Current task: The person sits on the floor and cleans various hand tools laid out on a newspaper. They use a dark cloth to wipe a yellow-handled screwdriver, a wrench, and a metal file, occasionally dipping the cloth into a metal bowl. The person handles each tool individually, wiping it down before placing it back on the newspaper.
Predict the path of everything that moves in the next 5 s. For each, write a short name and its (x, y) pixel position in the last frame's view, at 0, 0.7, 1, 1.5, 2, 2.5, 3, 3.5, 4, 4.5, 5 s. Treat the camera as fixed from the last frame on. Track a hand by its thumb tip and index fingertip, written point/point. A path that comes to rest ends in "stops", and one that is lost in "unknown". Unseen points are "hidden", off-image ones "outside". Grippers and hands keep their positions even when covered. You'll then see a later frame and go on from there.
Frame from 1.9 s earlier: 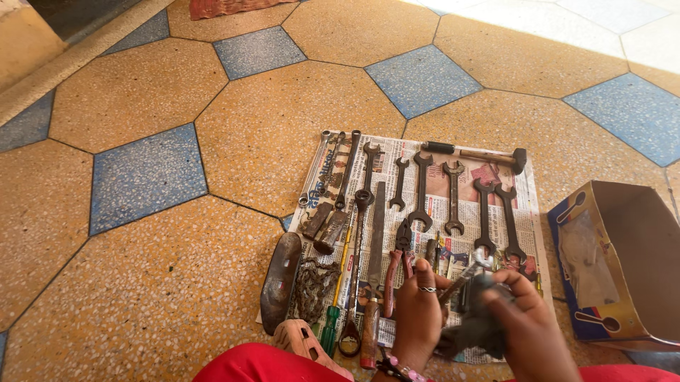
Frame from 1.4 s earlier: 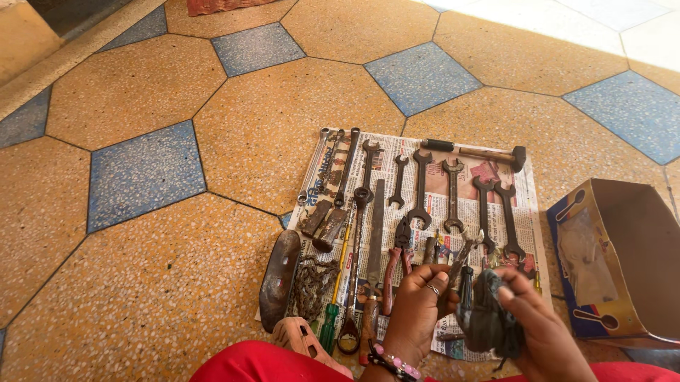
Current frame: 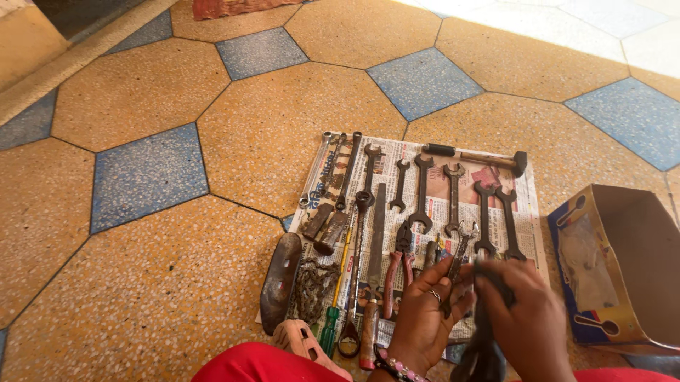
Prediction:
dark cloth: (484, 329) (438, 307) (438, 306) (438, 314) (489, 317) (511, 310) (515, 317) (530, 290) (464, 293) (455, 307) (446, 321)
small silver open-end wrench: (457, 263) (444, 263) (445, 263) (440, 263) (460, 271) (476, 289) (485, 290) (467, 276) (465, 276) (463, 277) (442, 274)
left hand: (445, 278)/(456, 262) (431, 274)/(442, 258) (434, 275)/(443, 257) (428, 272)/(435, 255) (458, 276)/(456, 277) (480, 303)/(462, 292) (473, 296)/(452, 303) (457, 281)/(456, 299) (458, 282)/(440, 321) (459, 286)/(440, 320) (425, 261)/(441, 282)
right hand: (477, 284)/(478, 267) (442, 314)/(441, 294) (440, 325)/(436, 308) (444, 335)/(441, 317) (502, 290)/(496, 277) (510, 277)/(506, 272) (516, 286)/(511, 286) (530, 275)/(533, 259) (469, 296)/(475, 272) (453, 316)/(457, 282) (449, 327)/(442, 311)

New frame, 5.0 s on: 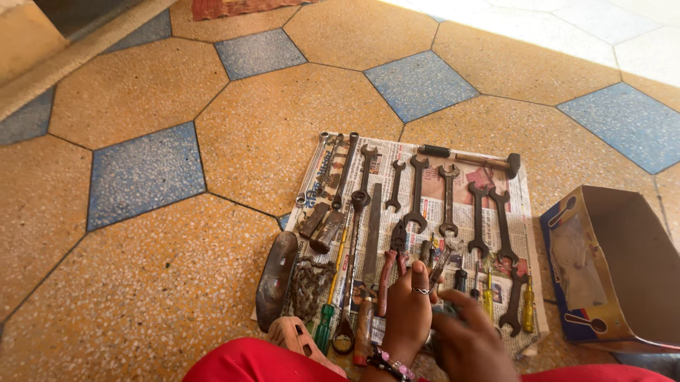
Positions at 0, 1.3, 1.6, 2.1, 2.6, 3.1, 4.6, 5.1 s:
dark cloth: (441, 320) hidden hidden hidden (602, 323) outside hidden outside
small silver open-end wrench: (437, 274) (520, 233) (510, 233) (518, 229) (559, 224) stops
left hand: (419, 261)/(435, 282) (515, 237)/(509, 236) (496, 228)/(497, 232) (502, 225)/(503, 228) (596, 279)/(599, 276) outside outside outside
right hand: (443, 327)/(437, 310) (508, 360)/(505, 349) (514, 362)/(508, 348) (509, 371)/(499, 348) (634, 343)/(631, 311) outside outside outside

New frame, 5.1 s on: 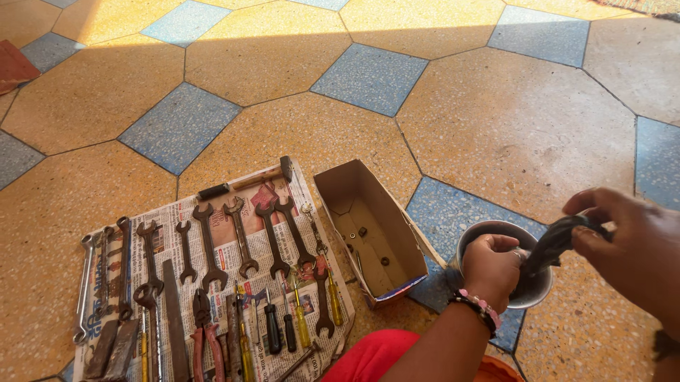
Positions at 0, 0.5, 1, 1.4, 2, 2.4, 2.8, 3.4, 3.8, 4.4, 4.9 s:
dark cloth: (552, 244) (554, 243) (555, 243) (530, 257) (544, 266) (537, 270) (524, 255) (529, 253) (533, 252) hidden hidden
left hand: (521, 251)/(512, 246) (501, 254)/(498, 238) (513, 247)/(518, 225) (515, 242)/(491, 228) (534, 249)/(518, 250) (552, 256)/(537, 240) (538, 283)/(542, 266) (520, 252)/(522, 248) (520, 245)/(519, 238) (527, 222)/(511, 224) (542, 232)/(539, 222)
right hand: (563, 234)/(564, 219) (493, 267)/(489, 260) (567, 257)/(567, 230) (539, 271)/(547, 251) (531, 285)/(557, 237) (518, 275)/(529, 232) (526, 269)/(520, 229) (523, 268)/(539, 238) (521, 267)/(527, 234) (528, 249)/(536, 238) (520, 258)/(528, 232)

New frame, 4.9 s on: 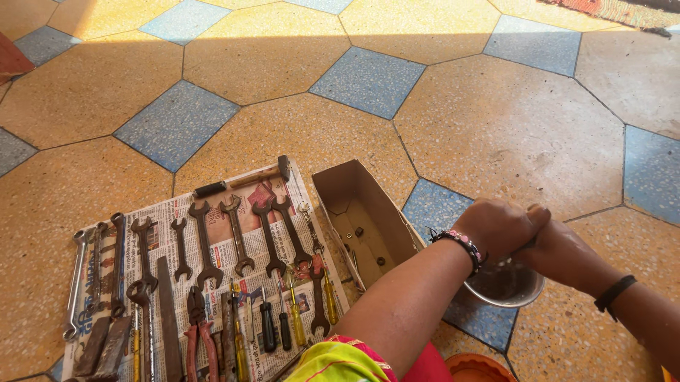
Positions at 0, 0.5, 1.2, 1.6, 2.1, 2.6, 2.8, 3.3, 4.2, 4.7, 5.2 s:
dark cloth: hidden hidden (516, 242) (519, 256) (526, 246) (541, 243) (523, 248) (468, 242) (307, 280) (301, 295) (293, 304)
large dark open-end wrench: (292, 231) (292, 231) (292, 231) (292, 231) (292, 231) (292, 231) (292, 231) (292, 231) (292, 231) (287, 223) (263, 246)
left hand: (532, 226)/(529, 216) (539, 256)/(527, 252) (509, 227)/(502, 224) (511, 243)/(504, 239) (528, 256)/(518, 255) (524, 243)/(518, 243) (497, 232)/(492, 235) (448, 257)/(433, 237) (284, 228)/(291, 248) (290, 238)/(294, 245) (258, 257)/(268, 259)
right hand: (510, 252)/(518, 226) (527, 240)/(522, 219) (513, 253)/(520, 251) (495, 271)/(508, 253) (531, 241)/(526, 231) (523, 253)/(534, 243) (522, 266)/(526, 239) (473, 254)/(466, 234) (328, 264)/(318, 264) (318, 270)/(314, 262) (310, 284)/(306, 262)

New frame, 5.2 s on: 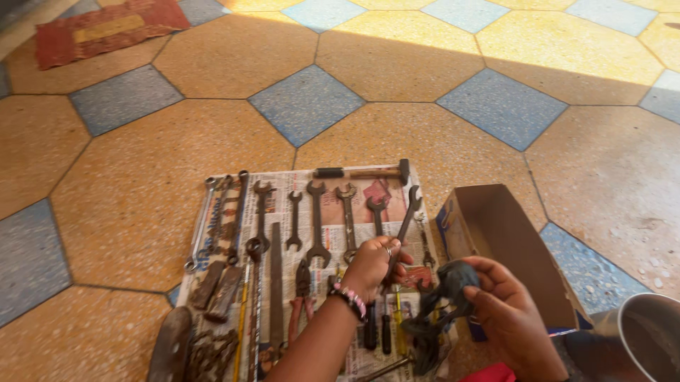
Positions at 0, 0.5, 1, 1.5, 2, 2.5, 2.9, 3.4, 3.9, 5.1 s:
dark cloth: (444, 302) (382, 347) (392, 354) (366, 380) (384, 354) (377, 363) (371, 358) (382, 360) (405, 345) (397, 355)
large dark open-end wrench: (402, 233) (380, 322) (373, 360) (367, 348) (364, 362) (362, 357) (359, 359) (352, 345) (367, 345) (371, 333)
left hand: (397, 243)/(403, 248) (339, 320)/(375, 345) (344, 347)/outside (345, 341)/outside (345, 344)/outside (342, 345)/outside (341, 338)/outside (329, 333)/(351, 376) (358, 370)/(380, 354) (332, 369)/(353, 331)
right hand: (472, 287)/(465, 263) (387, 381)/(378, 359) (403, 343)/(390, 331) outside (397, 341)/(385, 326) (386, 365)/(373, 349) (386, 353)/(373, 335) (397, 356)/(390, 337) (420, 327)/(413, 306) (406, 337)/(407, 324)

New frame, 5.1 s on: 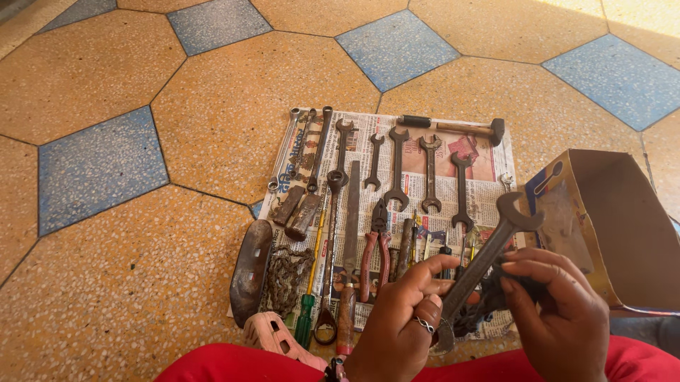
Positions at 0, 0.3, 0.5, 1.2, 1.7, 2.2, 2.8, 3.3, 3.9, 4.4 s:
dark cloth: (494, 297) (495, 304) (500, 323) (496, 330) (537, 322) (454, 328) (471, 308) (468, 317) (478, 314) (491, 319)
large dark open-end wrench: (478, 267) (482, 266) (494, 275) (510, 283) (515, 292) (488, 293) (469, 299) (469, 300) (468, 291) (479, 295)
left hand: (435, 293)/(454, 265) (433, 295)/(449, 255) (435, 325)/(460, 262) (449, 313)/(450, 316) (413, 294)/(432, 315) (421, 305)/(429, 330) (418, 308)/(428, 329) (415, 307)/(425, 327) (411, 306)/(423, 324) (428, 316)/(431, 336)
right hand: (506, 282)/(509, 269) (507, 298)/(515, 282) (517, 288)/(501, 270) (510, 290)/(502, 286) (533, 317)/(541, 300) (461, 314)/(475, 313) (482, 295)/(480, 280) (490, 294)/(487, 279) (503, 285)/(496, 273) (508, 287)/(530, 280)

